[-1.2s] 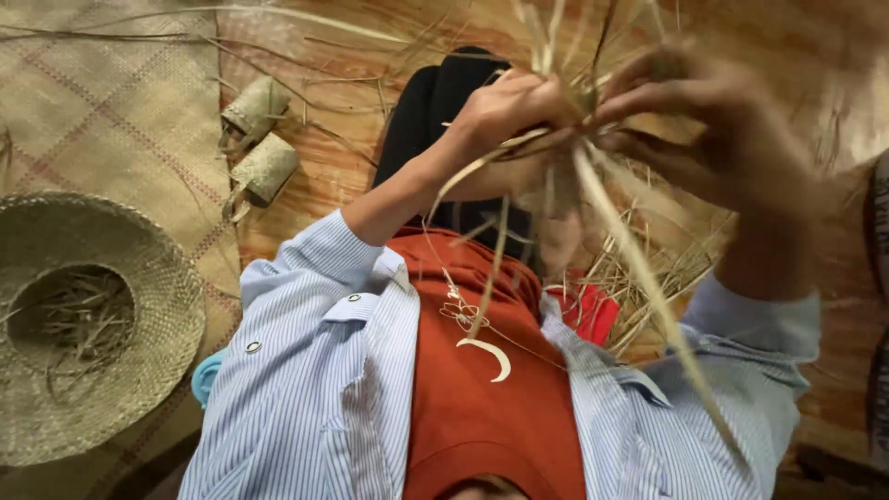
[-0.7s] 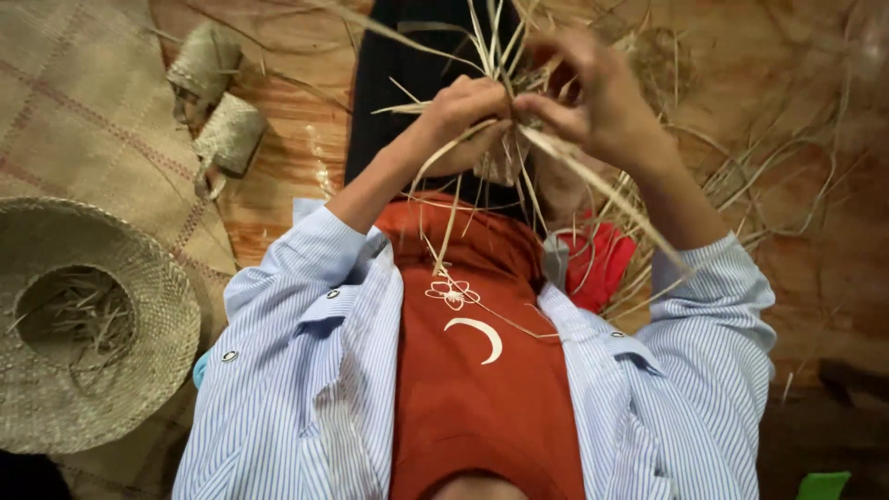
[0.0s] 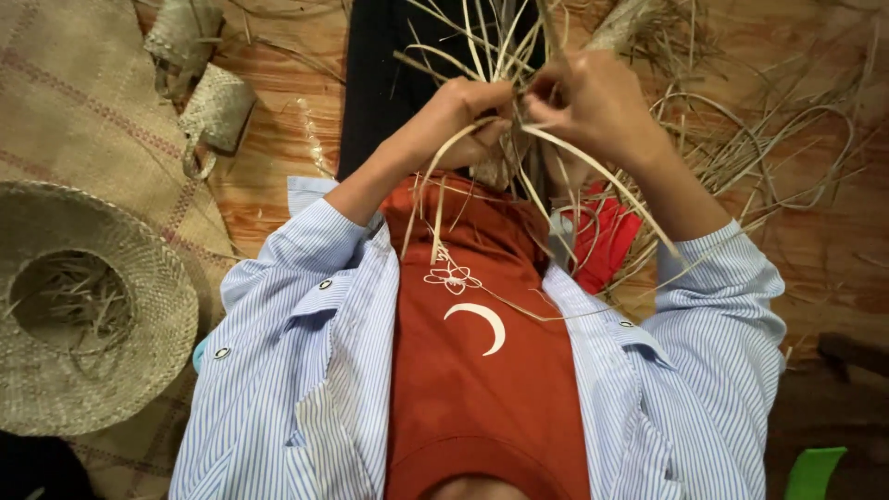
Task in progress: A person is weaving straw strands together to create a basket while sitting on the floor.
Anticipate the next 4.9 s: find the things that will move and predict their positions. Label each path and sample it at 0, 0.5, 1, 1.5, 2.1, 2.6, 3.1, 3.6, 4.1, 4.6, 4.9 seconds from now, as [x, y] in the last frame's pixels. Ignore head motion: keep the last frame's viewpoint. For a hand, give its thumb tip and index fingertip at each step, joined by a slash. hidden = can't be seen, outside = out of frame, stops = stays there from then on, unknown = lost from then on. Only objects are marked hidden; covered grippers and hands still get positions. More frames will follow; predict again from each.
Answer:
partly woven straw basket with loose strands: [510, 128] [505, 139] [519, 131] [508, 136] [513, 139] [531, 143] [541, 144] stops
left hand: [494, 129]/[501, 126] [496, 143]/[493, 141] [504, 133]/[507, 131] [499, 147]/[505, 140] [504, 157]/[504, 148] [519, 159]/[523, 147] [527, 164]/[535, 154] [529, 169]/[542, 159] [529, 164]/[537, 161] [527, 168]/[533, 156] [523, 166]/[528, 107]
right hand: [538, 101]/[541, 98] [864, 13]/outside outside/[862, 75] [518, 143]/[525, 132] [530, 148]/[532, 133] [546, 164]/[541, 152] [544, 159]/[545, 156] [545, 161]/[553, 158] [540, 164]/[547, 165] [545, 172]/[550, 184] [542, 174]/[548, 188]

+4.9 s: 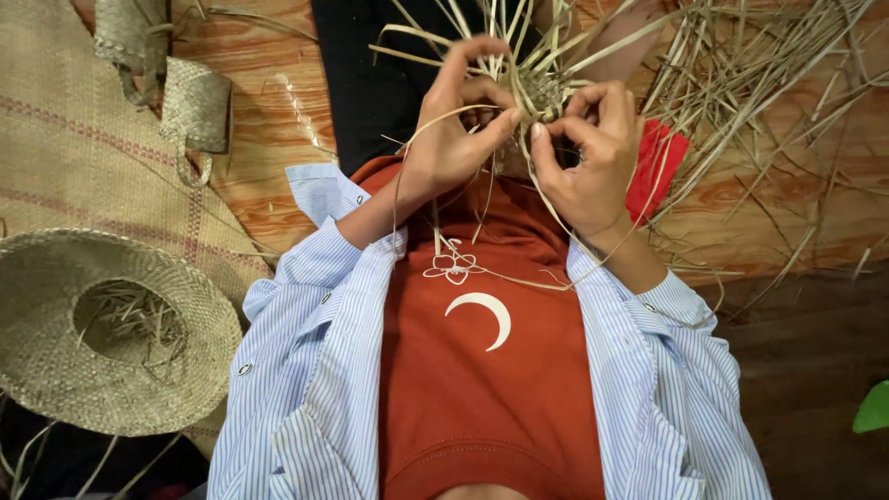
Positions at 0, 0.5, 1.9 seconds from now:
partly woven straw basket with loose strands: [535, 97] [533, 98] [520, 108]
left hand: [512, 122]/[503, 47] [516, 110]/[509, 37] [502, 113]/[512, 96]
right hand: [539, 127]/[549, 142] [534, 128]/[545, 140] [522, 140]/[525, 122]

